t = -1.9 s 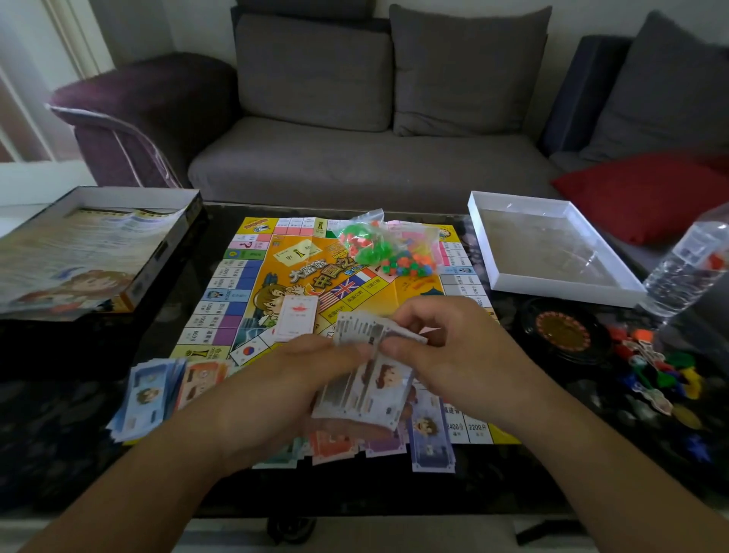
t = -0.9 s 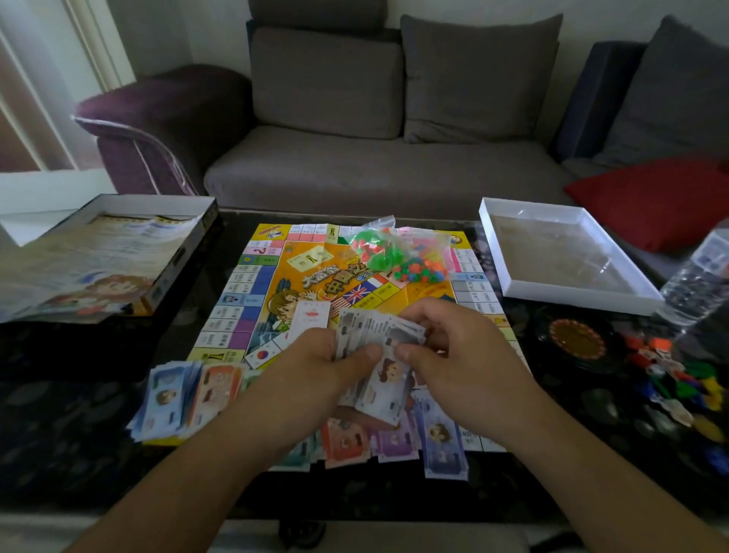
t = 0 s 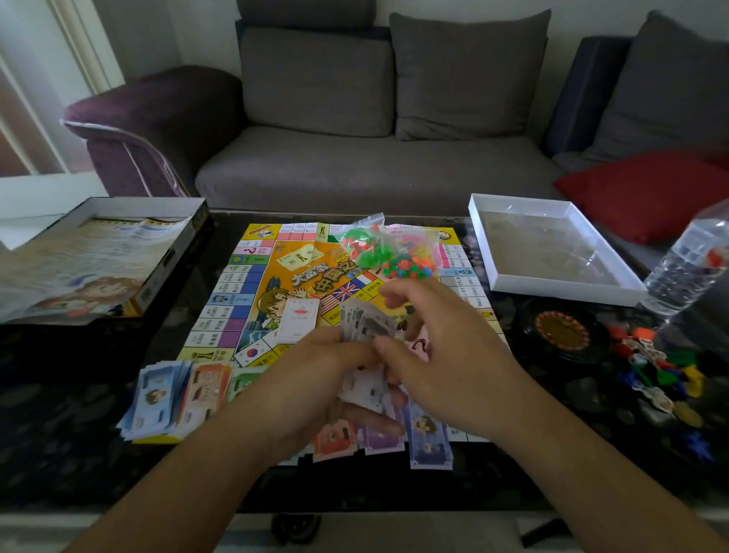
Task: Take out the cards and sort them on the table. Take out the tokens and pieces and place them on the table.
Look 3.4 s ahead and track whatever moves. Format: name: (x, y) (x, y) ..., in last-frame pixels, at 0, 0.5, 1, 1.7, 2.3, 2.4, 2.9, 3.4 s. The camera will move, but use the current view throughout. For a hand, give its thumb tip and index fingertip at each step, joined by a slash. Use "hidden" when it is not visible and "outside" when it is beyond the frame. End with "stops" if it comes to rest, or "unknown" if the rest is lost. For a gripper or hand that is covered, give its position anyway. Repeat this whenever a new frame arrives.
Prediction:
stack of gray play money: (366, 351) (385, 369) (493, 386) (472, 423) stops
stack of white cards: (297, 319) (297, 319) (297, 319) (306, 317) (309, 309) (311, 308) (335, 294) (390, 301)
left hand: (385, 356)/(405, 358) (415, 354)/(424, 364) (389, 316)/(399, 330) (312, 310)/(287, 320) (311, 336)/(294, 307) (317, 332)/(293, 301) (354, 324)/(341, 315) (397, 318)/(400, 306)
right hand: (374, 337)/(373, 284) (365, 416)/(373, 292) (488, 424)/(498, 379) (466, 368)/(459, 364) (430, 334)/(425, 336) (428, 335)/(421, 338) (386, 320)/(393, 310) (390, 307)/(381, 293)

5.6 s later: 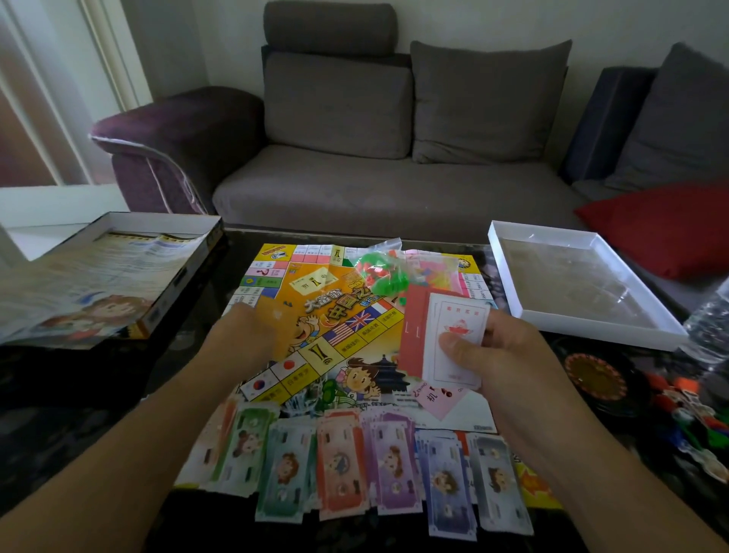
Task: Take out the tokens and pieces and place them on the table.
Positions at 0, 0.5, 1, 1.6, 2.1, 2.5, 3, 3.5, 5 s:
stack of white cards: (454, 340) (443, 343) (437, 352) (448, 342) (468, 330) (513, 323) (476, 319) (462, 325) (383, 358)
stack of red cards: (413, 331) (401, 335) (401, 348) (396, 334) (385, 325) (374, 327) (332, 351) (337, 351) hidden
stack of orange cards: hidden (293, 302) (258, 343) stops
right hand: (442, 336)/(433, 317) (431, 339)/(424, 319) (425, 336)/(423, 313) (443, 334)/(433, 315) (460, 327)/(435, 299) (484, 325)/(466, 291) (465, 319)/(444, 294) (454, 325)/(433, 302) (364, 385)/(390, 357)

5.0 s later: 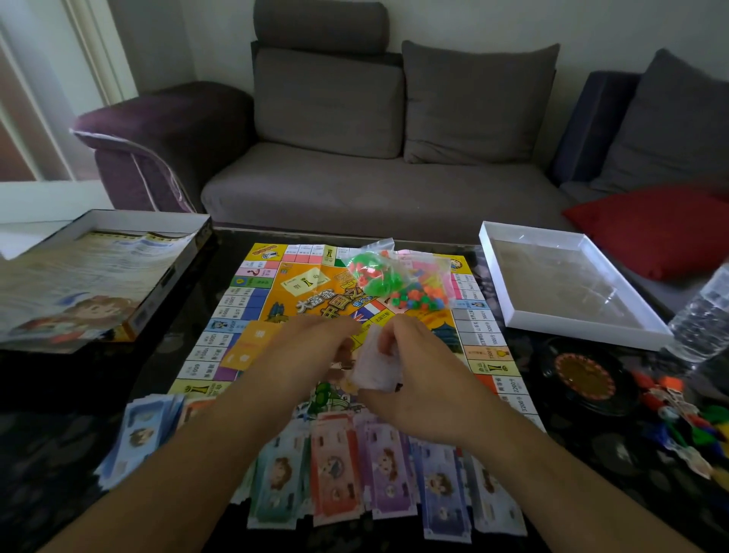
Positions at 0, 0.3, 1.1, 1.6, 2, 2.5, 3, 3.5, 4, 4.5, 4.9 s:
stack of white cards: (377, 359) (348, 364) stops
bag of green and red pieces: (374, 271) (374, 271) (374, 271) (364, 265) (357, 270) (372, 312) (381, 303) (366, 313) (368, 303) (207, 269) (175, 281)
left hand: (358, 324)/(359, 346) (300, 301)/(303, 314) (320, 372)/(306, 339) (332, 316)/(328, 301) (330, 302)/(333, 302) (374, 319)/(380, 303) (350, 334)/(367, 311) (363, 311)/(371, 308) (364, 302)/(362, 285) (210, 260)/(186, 237) (240, 305)/(220, 292)
right hand: (357, 387)/(383, 358) (339, 392)/(356, 360) (368, 353)/(373, 342) (375, 280)/(396, 258) (381, 267)/(373, 266) (359, 288)/(369, 288) (406, 265)/(384, 278) (367, 310)/(375, 293) (397, 323)/(405, 277) (387, 339)/(384, 318) (393, 338)/(387, 327)

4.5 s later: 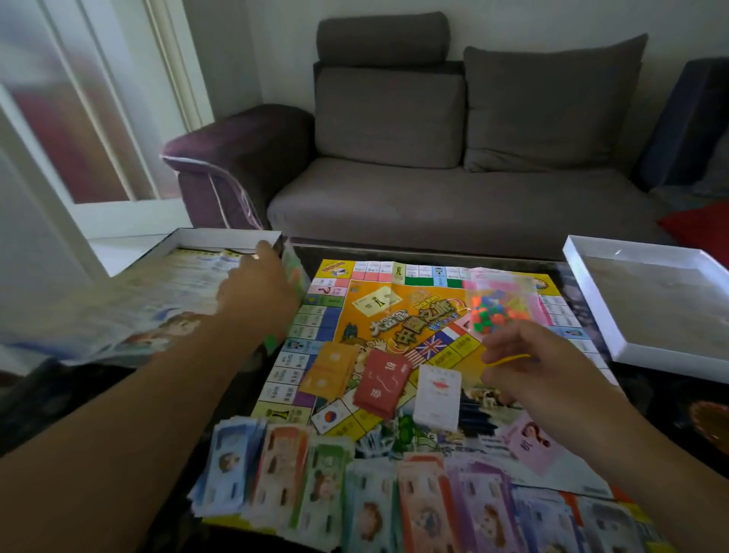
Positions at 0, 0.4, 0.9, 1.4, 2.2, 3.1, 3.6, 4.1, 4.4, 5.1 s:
bag of green and red pieces: (289, 291) (258, 302) (265, 310) stops
clear zip bag: (501, 301) (501, 301) (496, 301) (478, 321) (494, 364) (468, 348) (505, 339) (509, 322) (523, 316) (486, 306)
bunch of small multicolored pieces: (497, 316) (497, 316) (494, 317) (472, 337) (453, 416) (449, 418) (502, 399) (512, 372) (542, 371) (457, 267)
left hand: (290, 281)/(268, 258) (316, 326)/(294, 311) (440, 312)/(445, 319) (468, 300)/(467, 333) (483, 334)/(487, 335) (478, 302)/(496, 323) (437, 294)/(451, 319) (433, 282)/(440, 318) (462, 288)/(549, 362) (491, 279)/(453, 255)
right hand: (481, 375)/(480, 352) (488, 374)/(482, 361) (506, 342)/(508, 307) (511, 324)/(506, 321) (557, 308)/(545, 322) (491, 318)/(491, 326) (570, 284)/(554, 300) (574, 277)/(581, 288) (569, 274)/(583, 281) (553, 366)/(538, 317)

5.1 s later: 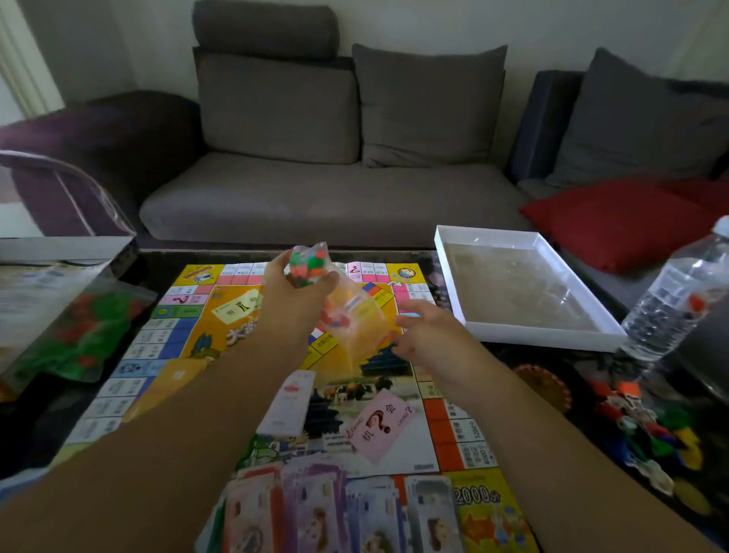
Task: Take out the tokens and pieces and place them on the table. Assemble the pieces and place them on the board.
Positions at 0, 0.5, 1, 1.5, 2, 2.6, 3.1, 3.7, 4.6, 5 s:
clear zip bag: (338, 302) (368, 296) (345, 266) (384, 272) (460, 324) (656, 529) (637, 534) outside outside outside
bunch of small multicolored pieces: (308, 266) (380, 355) stops
left hand: (338, 275)/(305, 253) (381, 266)/(339, 224) (352, 246)/(340, 227) (372, 256)/(370, 223) (397, 309)/(397, 312) (471, 398)/(472, 381) (501, 410)/(516, 402) outside (327, 365)/(342, 365) (336, 357)/(351, 353)
right hand: (395, 355)/(390, 308) (399, 368)/(378, 338) (414, 376)/(395, 316) (411, 293)/(393, 312) (488, 322)/(491, 312) (659, 432)/(656, 401) (595, 460)/(579, 464) outside (398, 382)/(401, 358) (400, 363)/(400, 367)

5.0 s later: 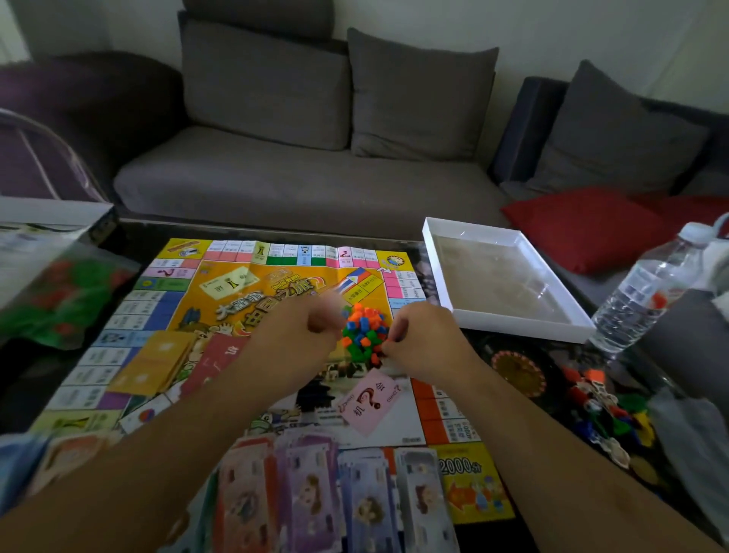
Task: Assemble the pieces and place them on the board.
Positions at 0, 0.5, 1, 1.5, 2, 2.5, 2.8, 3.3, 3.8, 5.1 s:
small blue plastic piece: hidden (346, 313) (302, 315) (306, 320) (320, 313) (313, 324) (314, 320) (280, 339) (292, 344) (291, 337)
small blue plastic piece: hidden (375, 321) (317, 330) (316, 320) (331, 314) (323, 329) (322, 324) (287, 336) (299, 342) (298, 334)
left hand: (330, 333)/(346, 329) (331, 319)/(346, 322) (299, 329)/(310, 320) (301, 337)/(316, 322) (310, 331)/(322, 304) (305, 337)/(319, 314) (305, 335)/(317, 311) (291, 342)/(294, 340) (305, 344)/(307, 344) (301, 342)/(309, 337)
right hand: (389, 343)/(389, 347) (374, 332)/(371, 316) (316, 343)/(313, 315) (328, 324)/(313, 315) (339, 321)/(331, 310) (332, 333)/(329, 327) (327, 333)/(326, 327) (419, 332)/(409, 326) (380, 328)/(372, 332) (374, 312)/(372, 307)

